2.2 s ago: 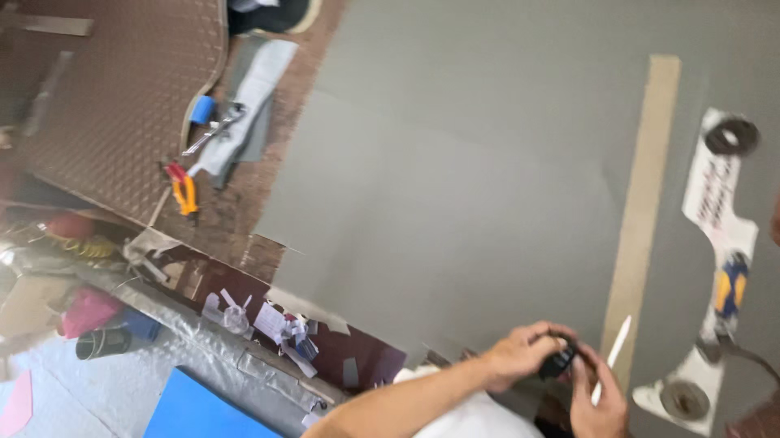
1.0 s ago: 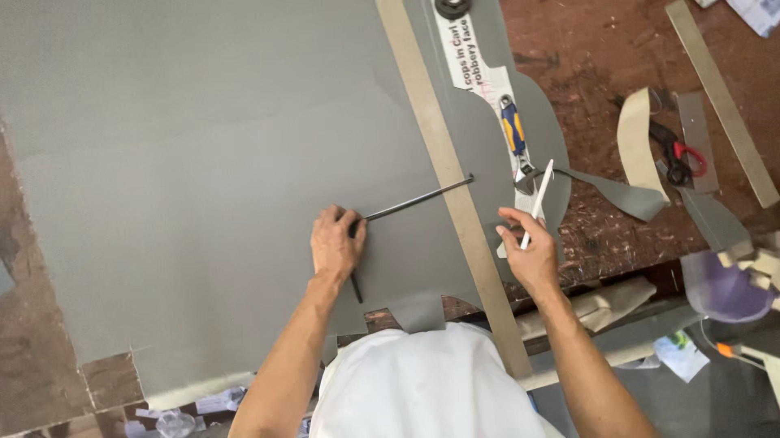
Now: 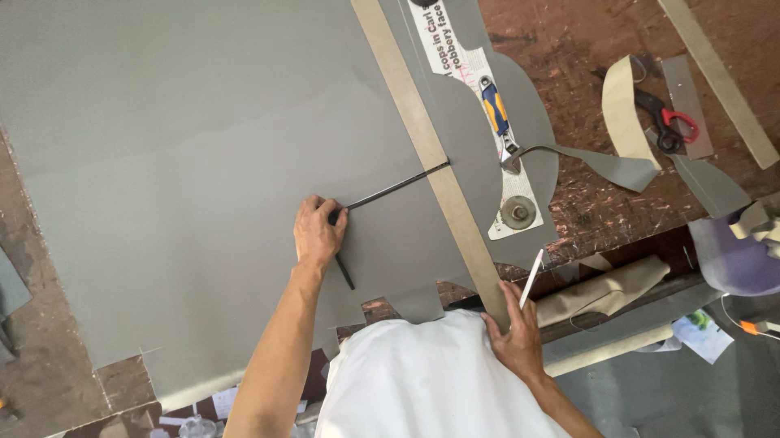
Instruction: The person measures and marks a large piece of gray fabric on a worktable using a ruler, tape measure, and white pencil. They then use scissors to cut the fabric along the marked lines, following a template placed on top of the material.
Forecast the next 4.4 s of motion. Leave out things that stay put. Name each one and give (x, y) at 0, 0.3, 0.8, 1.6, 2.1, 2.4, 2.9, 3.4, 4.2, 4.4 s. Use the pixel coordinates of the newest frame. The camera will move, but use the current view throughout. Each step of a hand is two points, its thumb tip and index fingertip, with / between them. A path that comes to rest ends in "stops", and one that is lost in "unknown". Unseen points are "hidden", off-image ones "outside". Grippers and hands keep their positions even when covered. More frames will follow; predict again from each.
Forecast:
black tape measure: (333, 217) (330, 217) (304, 240) (389, 79) (406, 49) (406, 54) (405, 51) (408, 50) (408, 53) (405, 57)
white pencil: (530, 281) (528, 276) (429, 229) (626, 119) outside outside outside outside outside outside
long beige ruler: (429, 146) (421, 127) (348, 103) (322, 89) stops
left hand: (344, 212)/(339, 210) (343, 211)/(338, 210) (311, 225)/(307, 225) (396, 65)/(389, 72) (408, 37)/(404, 46) (409, 41)/(407, 53) (409, 39)/(408, 49) (410, 36)/(408, 46) (408, 39)/(406, 51) (406, 41)/(407, 55)
right hand: (484, 319)/(503, 281) (483, 315)/(504, 278) (410, 272)/(412, 229) (620, 111)/(613, 125) outside outside outside outside outside outside

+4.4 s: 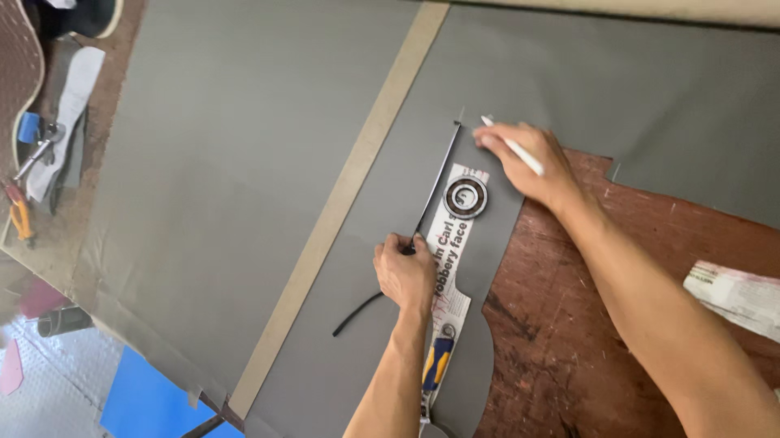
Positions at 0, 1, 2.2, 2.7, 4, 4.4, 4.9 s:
black tape measure: (407, 249) (441, 262) (447, 263) (448, 264) (322, 394) (431, 284) (444, 247)
white pencil: (513, 145) (567, 163) (561, 144) (556, 141) outside outside outside
left hand: (419, 237)/(412, 248) (450, 254)/(441, 257) (457, 262)/(449, 267) (457, 260)/(450, 264) (336, 384)/(328, 395) (443, 275)/(437, 263) (454, 239)/(447, 231)
right hand: (483, 149)/(478, 140) (536, 164)/(545, 129) (525, 148)/(518, 142) (516, 145)/(517, 144) outside outside outside/(670, 421)

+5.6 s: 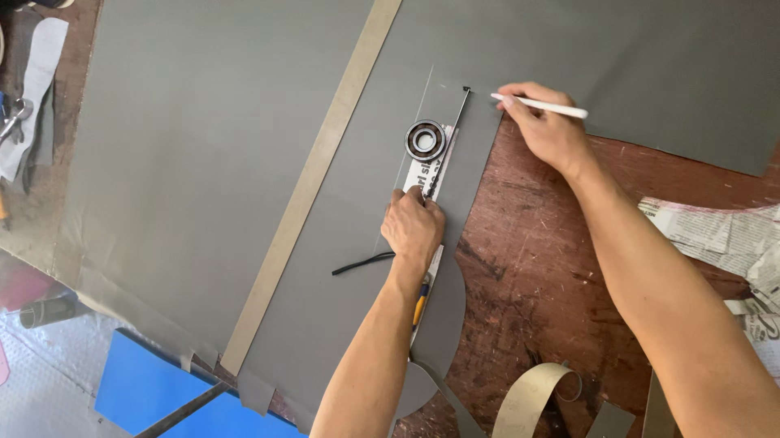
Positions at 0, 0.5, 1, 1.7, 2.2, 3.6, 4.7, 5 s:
black tape measure: (419, 206) (421, 203) (422, 205) (408, 210) (263, 334) stops
white pencil: (539, 105) (525, 89) (523, 82) (563, 127) outside (543, 127) (532, 148) (532, 146)
short beige ruler: (657, 408) (657, 408) (657, 408) (657, 408) (657, 408) (501, 116) (488, 118) (489, 116)
left hand: (427, 203)/(422, 202) (428, 204)/(425, 199) (430, 207)/(424, 196) (421, 207)/(413, 213) (277, 318)/(252, 300) (391, 128)/(395, 90) (411, 130)/(424, 99) (417, 129)/(428, 102)
right hand: (506, 101)/(499, 95) (490, 93)/(486, 89) (487, 88)/(482, 86) (523, 111)/(516, 103) outside (504, 144)/(517, 105) (515, 134)/(518, 118) (517, 134)/(518, 118)

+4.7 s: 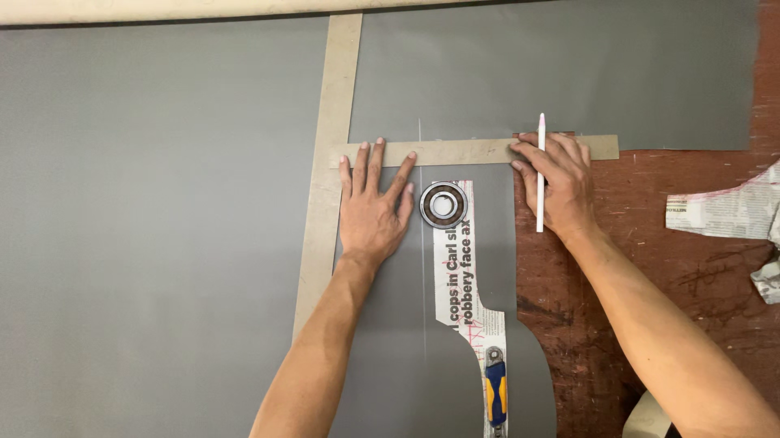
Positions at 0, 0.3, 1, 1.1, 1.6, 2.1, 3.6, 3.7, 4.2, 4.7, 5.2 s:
white pencil: (540, 173) (539, 171) (481, 123) (479, 123) (557, 117) (580, 192) outside outside outside stops
short beige ruler: (475, 152) (474, 151) (473, 151) (473, 151) (471, 151) (508, 165) (531, 432) (529, 422) (527, 437) (528, 437) (529, 431)
left hand: (408, 189)/(412, 153) (416, 187)/(419, 155) (413, 186)/(419, 153) (414, 185)/(419, 152) (413, 185)/(418, 152) (407, 226)/(401, 187) (487, 366)/(487, 340) (495, 354)/(496, 325) (496, 347)/(510, 321) stops
right hand: (515, 163)/(515, 147) (516, 162)/(515, 147) (448, 130)/(440, 130) (444, 129)/(437, 129) (528, 130)/(522, 122) (559, 194)/(564, 180) outside outside outside stops

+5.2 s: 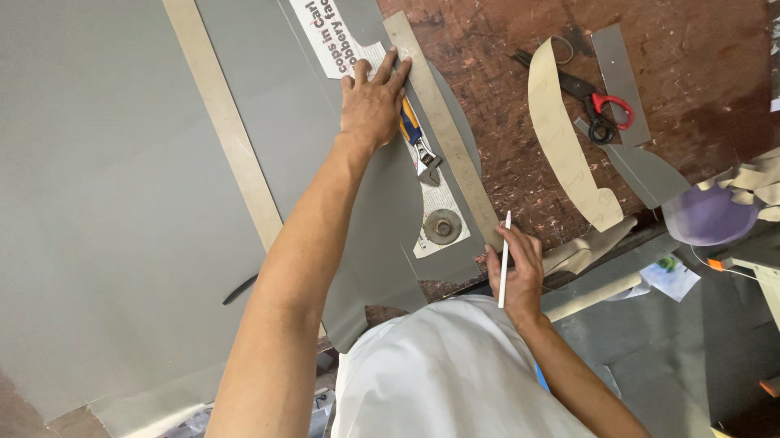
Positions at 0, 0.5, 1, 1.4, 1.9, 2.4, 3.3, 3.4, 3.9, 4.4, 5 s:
white pencil: (505, 259) (504, 260) (503, 260) (502, 261) (504, 260) (502, 262) (503, 200) (474, 183) (428, 120) (394, 66) (421, 108)
left hand: (403, 91)/(409, 60) (402, 94)/(408, 61) (403, 95)/(409, 62) (403, 94)/(410, 62) (402, 95)/(411, 62) (399, 86)/(408, 63) (432, 65)/(431, 46) (433, 76)/(425, 48) (421, 86)/(425, 56) (419, 80)/(425, 65) (440, 78)/(429, 55)
right hand: (489, 250)/(499, 227) (489, 250)/(498, 228) (489, 250)/(497, 229) (488, 251)/(496, 229) (488, 251)/(496, 229) (487, 252)/(494, 231) (492, 194)/(495, 164) (466, 184)/(470, 158) (435, 171)/(440, 142) (387, 74)/(390, 49) (426, 156)/(432, 133)

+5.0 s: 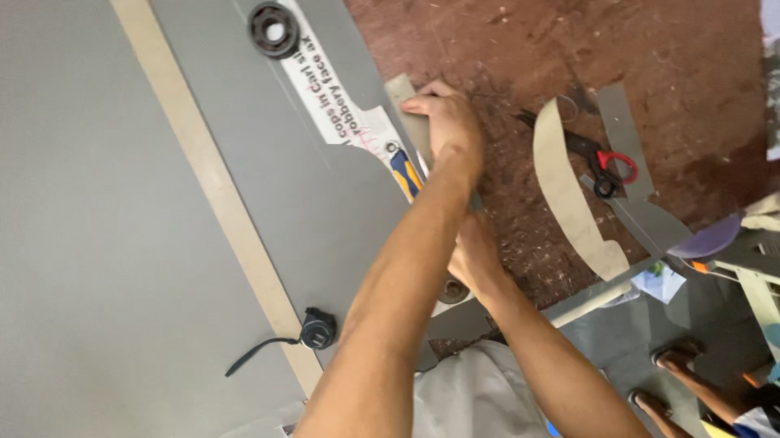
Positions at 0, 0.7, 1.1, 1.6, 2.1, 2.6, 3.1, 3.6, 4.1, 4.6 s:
white pencil: (424, 167) (536, 283) (536, 274) (549, 261) (537, 266) (531, 260) stops
short beige ruler: (448, 189) (453, 191) (455, 193) (459, 187) (440, 326) (437, 314) stops
left hand: (440, 130)/(428, 106) (426, 144)/(424, 109) (471, 300)/(469, 278) (445, 300)/(441, 274) (440, 351)/(428, 321) (432, 330)/(422, 304) (421, 334)/(415, 310) (420, 334)/(420, 309) (420, 335)/(420, 312) (417, 340)/(420, 311)
right hand: (432, 216)/(436, 191) (497, 301)/(517, 273) (505, 301)/(515, 267) (516, 300)/(526, 253) (549, 298)/(515, 275) (536, 289)/(513, 275) (531, 284)/(513, 271) stops

